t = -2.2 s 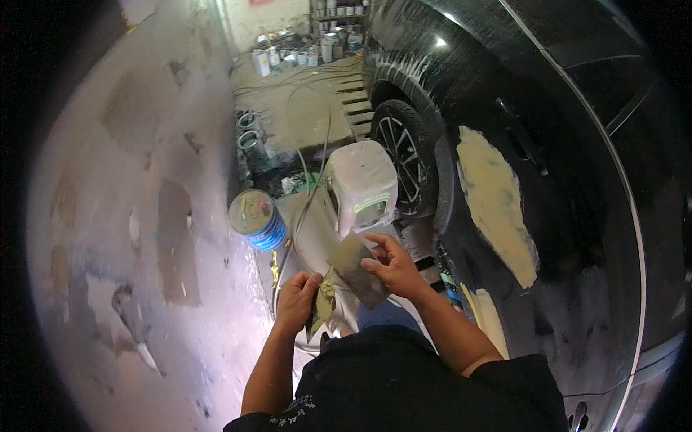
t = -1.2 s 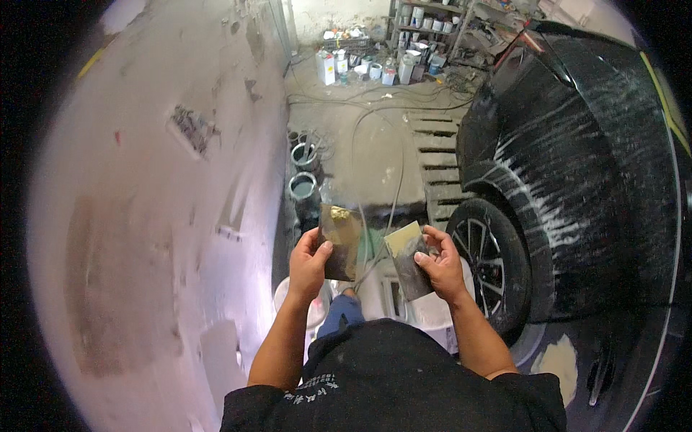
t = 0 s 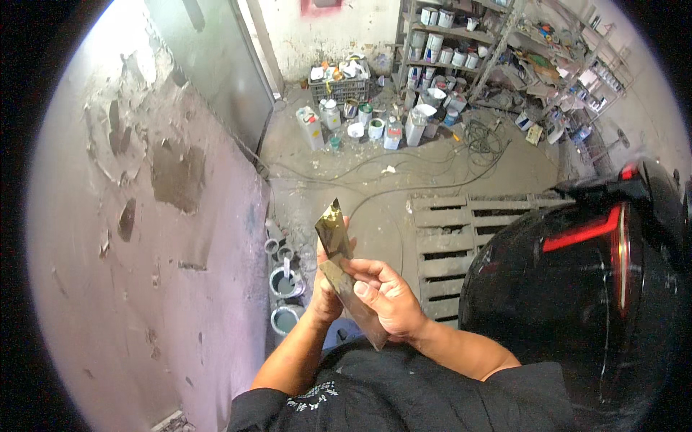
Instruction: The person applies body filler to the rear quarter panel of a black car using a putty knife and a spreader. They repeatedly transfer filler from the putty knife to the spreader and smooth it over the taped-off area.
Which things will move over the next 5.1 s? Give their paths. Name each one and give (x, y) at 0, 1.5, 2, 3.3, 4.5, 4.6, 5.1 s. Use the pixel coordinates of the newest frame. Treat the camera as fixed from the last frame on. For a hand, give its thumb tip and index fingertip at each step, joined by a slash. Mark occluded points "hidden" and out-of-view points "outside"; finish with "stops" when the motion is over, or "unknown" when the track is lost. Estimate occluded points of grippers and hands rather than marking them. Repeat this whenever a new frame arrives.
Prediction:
dark rectangular metal spreader: (331, 229) (313, 52) (327, 31) (282, 41) (287, 39) (283, 35) (274, 44)
metal spreader with yellow-stained end: (355, 302) (335, 60) (348, 38) (294, 30) (304, 26) (305, 26) (297, 36)
left hand: (326, 287)/(328, 220) (318, 52)/(317, 55) (335, 32)/(330, 35) (279, 39)/(282, 42) (289, 37)/(282, 38) (284, 34)/(275, 35) (273, 41)/(268, 44)
right hand: (356, 285)/(348, 265) (337, 52)/(335, 49) (347, 33)/(347, 26) (291, 27)/(290, 23) (309, 30)/(303, 21) (306, 31)/(299, 23) (296, 31)/(286, 39)

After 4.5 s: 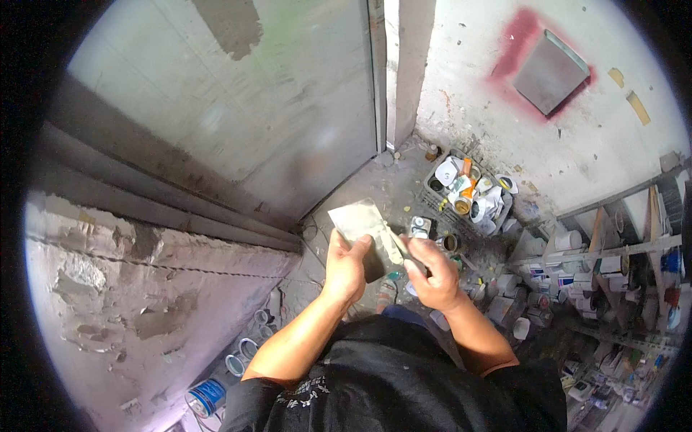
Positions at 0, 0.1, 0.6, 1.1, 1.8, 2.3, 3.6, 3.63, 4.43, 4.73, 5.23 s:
dark rectangular metal spreader: (363, 235) (356, 232) (321, 248) (283, 254) (218, 285) (214, 312) outside outside outside outside outside
metal spreader with yellow-stained end: (404, 251) (402, 261) (370, 268) (323, 248) (256, 317) (257, 343) outside outside outside outside outside
left hand: (367, 235)/(360, 218) (357, 233)/(344, 212) (320, 244)/(320, 224) (281, 260)/(273, 245) (212, 308)/(215, 270) (215, 348)/(218, 297) outside outside outside outside outside
right hand: (408, 263)/(411, 240) (401, 265)/(395, 247) (373, 264)/(362, 231) (334, 241)/(338, 208) (249, 304)/(248, 279) (242, 323)/(233, 306) outside outside outside outside outside

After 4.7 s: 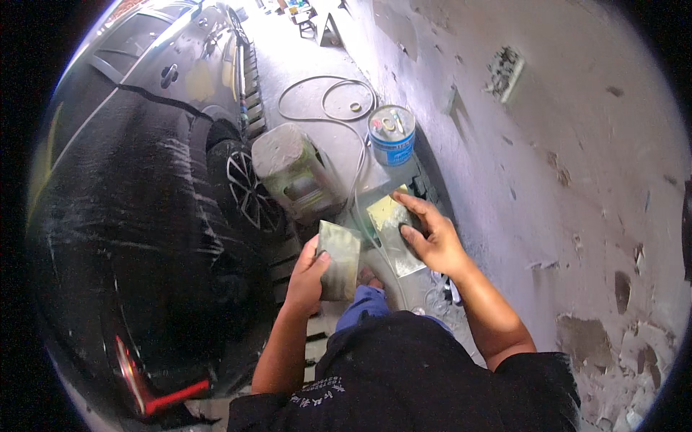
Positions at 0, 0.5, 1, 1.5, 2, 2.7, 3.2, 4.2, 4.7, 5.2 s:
dark rectangular metal spreader: (339, 260) (301, 152) (294, 79) (304, 38) (283, 31) (266, 18) (269, 5) (247, 3) stops
metal spreader with yellow-stained end: (400, 231) (337, 125) (314, 67) (331, 44) (302, 38) (281, 25) (285, 10) (264, 0) outside outside
left hand: (330, 256)/(331, 235) (299, 145)/(296, 140) (293, 76)/(287, 75) (302, 36)/(298, 35) (280, 29)/(278, 28) (264, 19)/(263, 18) (269, 5)/(268, 6) (243, 3)/(242, 3) (246, 1)/(246, 1) (243, 1)/(249, 0)
right hand: (404, 230)/(399, 196) (345, 130)/(339, 97) (323, 74)/(311, 61) (336, 37)/(337, 33) (305, 35)/(301, 34) (280, 22)/(279, 23) (283, 8)/(281, 10) outside outside outside

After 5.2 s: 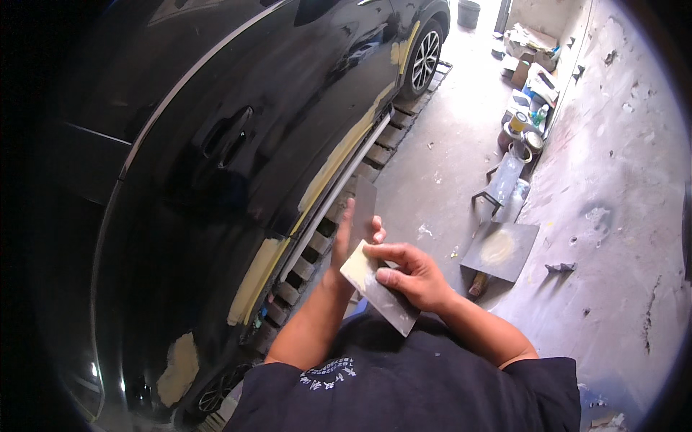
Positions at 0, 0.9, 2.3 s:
dark rectangular metal spreader: (363, 214) (349, 200) (311, 191)
metal spreader with yellow-stained end: (379, 287) (355, 267) (362, 269)
left hand: (345, 206)/(374, 210) (336, 206)/(360, 210) (313, 207)/(290, 175)
right hand: (380, 274)/(371, 248) (355, 243)/(350, 224) (368, 251)/(364, 228)

